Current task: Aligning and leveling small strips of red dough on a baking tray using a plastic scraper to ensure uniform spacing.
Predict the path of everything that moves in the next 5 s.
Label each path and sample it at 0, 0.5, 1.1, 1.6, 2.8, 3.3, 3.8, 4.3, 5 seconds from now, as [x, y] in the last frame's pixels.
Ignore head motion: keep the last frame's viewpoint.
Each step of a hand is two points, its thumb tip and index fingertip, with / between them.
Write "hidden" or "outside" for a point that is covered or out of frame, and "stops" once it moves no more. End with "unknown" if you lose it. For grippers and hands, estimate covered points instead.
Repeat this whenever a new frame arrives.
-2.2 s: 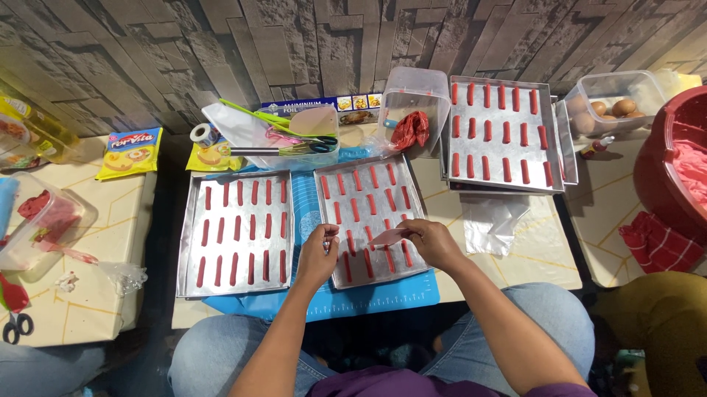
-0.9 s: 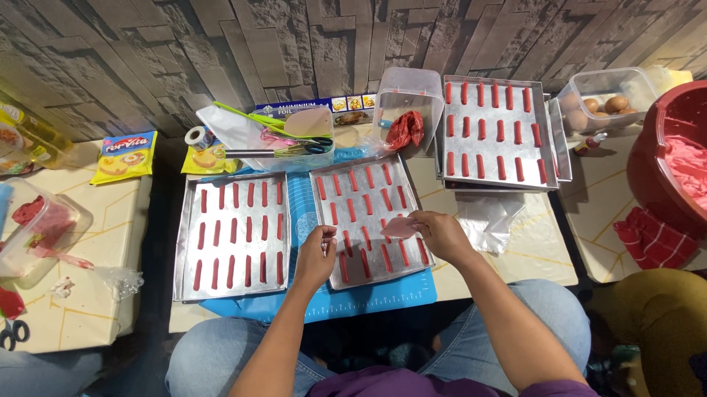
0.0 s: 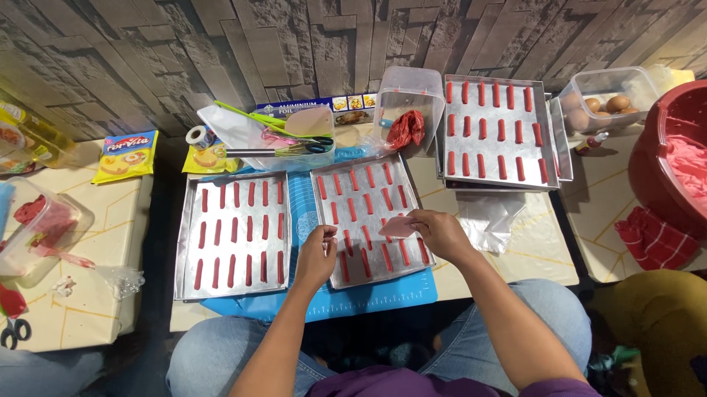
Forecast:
pink plastic scraper: [398, 226] [396, 219] [360, 241] [354, 248] [350, 249] [349, 247] [351, 247] [350, 245] [373, 223]
left hand: [335, 241]/[336, 232] [333, 240]/[335, 231] [323, 239]/[325, 230] stops
right hand: [417, 225]/[410, 224] [417, 222]/[408, 214] [381, 243]/[367, 233] [377, 246]/[361, 243] [374, 249]/[359, 241] [371, 248]/[359, 238] [370, 247]/[360, 238] [369, 245]/[360, 237] [389, 226]/[386, 215]

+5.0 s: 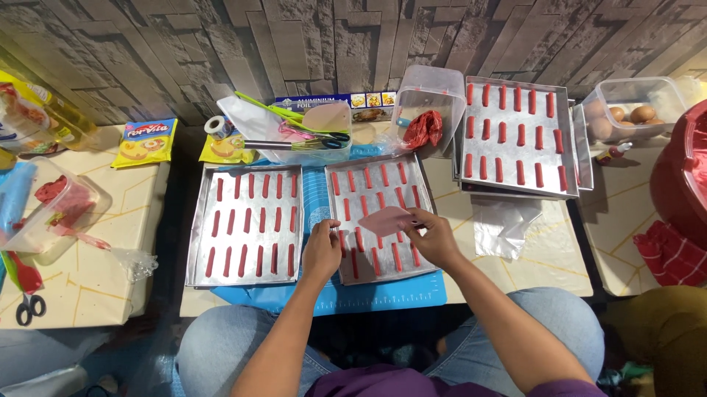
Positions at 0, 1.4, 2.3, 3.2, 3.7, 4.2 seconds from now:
pink plastic scraper: [387, 222] [408, 229] [405, 239] [404, 237] [404, 238] [423, 205]
left hand: [333, 234]/[338, 226] [338, 238]/[336, 226] [339, 239]/[336, 227] [339, 239]/[336, 227] [340, 239]/[336, 226] [348, 239]/[331, 226]
right hand: [402, 225]/[400, 214] [430, 227]/[418, 221] [428, 236]/[415, 235] [428, 234]/[416, 233] [427, 235]/[415, 235] [441, 207]/[441, 204]

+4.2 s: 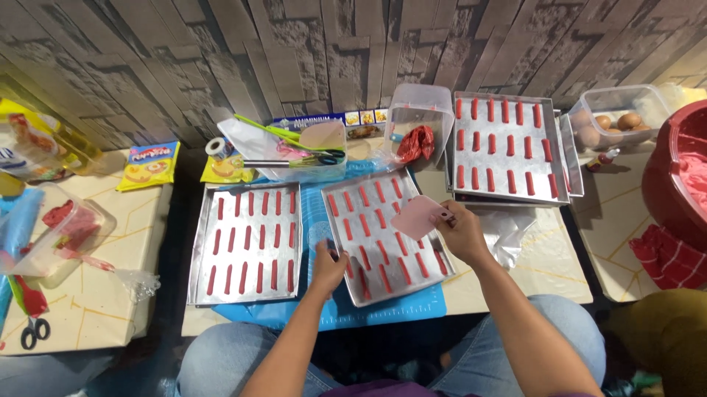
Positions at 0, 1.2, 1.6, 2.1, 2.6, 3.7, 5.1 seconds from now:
pink plastic scraper: [418, 217] [388, 216] [374, 222] [382, 218] [378, 218] [356, 247] [442, 175]
metal baking tray with red dough strips: [386, 236] [319, 172] [308, 161] [324, 155] [325, 158] [338, 162] [335, 164]
left hand: [346, 253]/[328, 241] [269, 190]/[270, 186] [258, 182]/[263, 178] [269, 192]/[282, 176] [273, 189]/[282, 174] [285, 194]/[291, 183] [283, 198]/[285, 188]
right hand: [435, 219]/[435, 215] [399, 219]/[394, 209] [397, 213]/[384, 214] [411, 210]/[393, 210] [411, 212]/[391, 214] [388, 239]/[367, 240] [456, 176]/[457, 163]

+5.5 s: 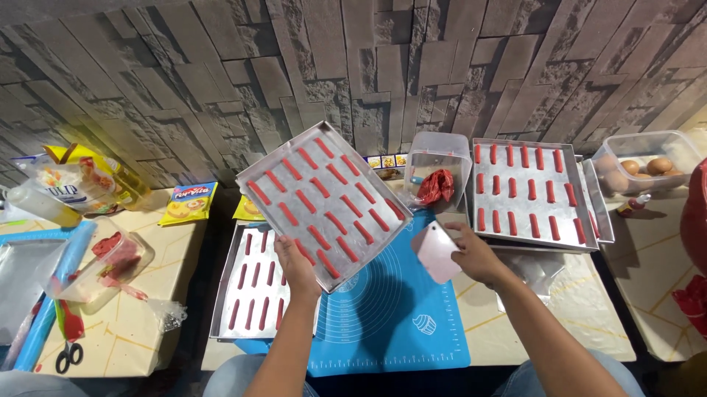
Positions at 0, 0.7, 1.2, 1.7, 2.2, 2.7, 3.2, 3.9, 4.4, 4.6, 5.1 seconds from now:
pink plastic scraper: [437, 251] [429, 262] [423, 269] stops
metal baking tray with red dough strips: [326, 205] [399, 232] [490, 179] [587, 182] [546, 186] [547, 186] [541, 189] stops
left hand: [282, 226]/[286, 222] [343, 228]/[340, 222] [311, 232]/[308, 219] [285, 234]/[288, 225] [295, 236]/[301, 225] [297, 237]/[303, 225] [296, 236]/[302, 226] [206, 242]/[206, 231] [237, 252]/[227, 249] [235, 257]/[221, 255] [239, 264]/[221, 261]
right hand: [454, 258]/[446, 226] [463, 217]/[449, 215] [568, 190]/[545, 190] [587, 215]/[590, 220] [562, 213]/[564, 219] [546, 217]/[544, 225] [518, 225]/[524, 227] [459, 235]/[464, 230] [452, 260]/[445, 252] [452, 256]/[443, 249] [464, 252]/[440, 233]

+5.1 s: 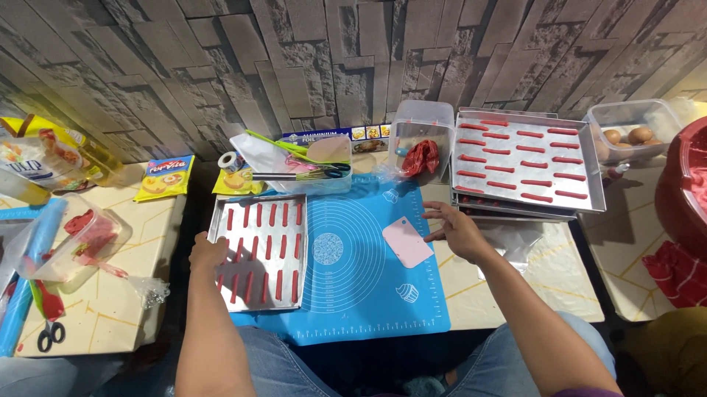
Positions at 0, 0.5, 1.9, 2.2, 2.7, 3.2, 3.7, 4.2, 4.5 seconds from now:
pink plastic scraper: [408, 241] [404, 241] [417, 200] [403, 206] [404, 207] [402, 206] [404, 207] [392, 212] [392, 213]
metal baking tray with red dough strips: [258, 253] [268, 253] [365, 263] [377, 267] stops
left hand: [221, 240]/[202, 237] [219, 234]/[206, 236] [318, 228]/[326, 234] [330, 232]/[339, 237] [329, 231]/[339, 235] [328, 231]/[337, 235] [330, 230]/[338, 234] [333, 231]/[342, 235] [335, 232]/[344, 237]
right hand: [447, 224]/[424, 206] [416, 243]/[412, 221] [440, 208]/[429, 199] [430, 210]/[418, 203] [434, 213]/[421, 206] [437, 214]/[420, 205] [436, 215]/[418, 204] [423, 218]/[404, 208] [420, 218]/[404, 211]

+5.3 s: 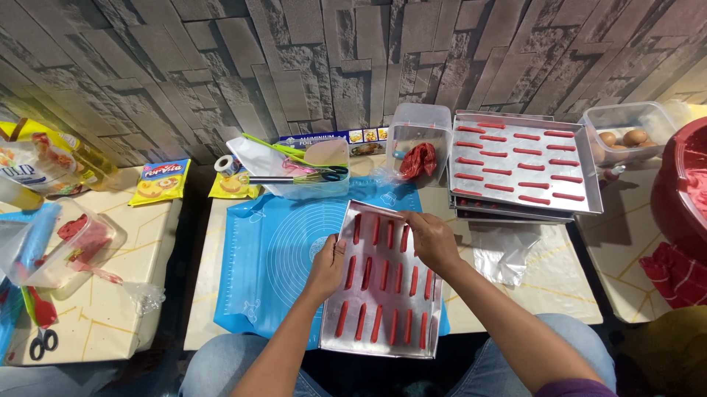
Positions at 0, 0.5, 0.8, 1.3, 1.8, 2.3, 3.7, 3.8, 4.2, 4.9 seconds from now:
pink plastic scraper: [386, 215] [378, 215] [381, 211] [364, 241] [367, 238] [384, 230] [396, 211] [402, 208] [391, 217] [387, 223]
metal baking tray with red dough strips: [384, 279] [387, 281] [383, 276] [382, 272] [382, 272] [373, 260] [368, 254] stops
left hand: [340, 241]/[348, 244] [345, 243]/[352, 245] [338, 238]/[347, 243] [336, 236]/[348, 240] [334, 236]/[346, 244] [320, 230]/[332, 232] [313, 228]/[323, 227] stops
right hand: [413, 222]/[399, 214] [406, 221]/[393, 217] [408, 221]/[397, 216] [389, 242]/[383, 239] [394, 240]/[387, 236] [411, 230]/[401, 226] [417, 218]/[415, 214] [426, 214]/[419, 210] [420, 218]/[406, 213] [413, 225]/[404, 223]

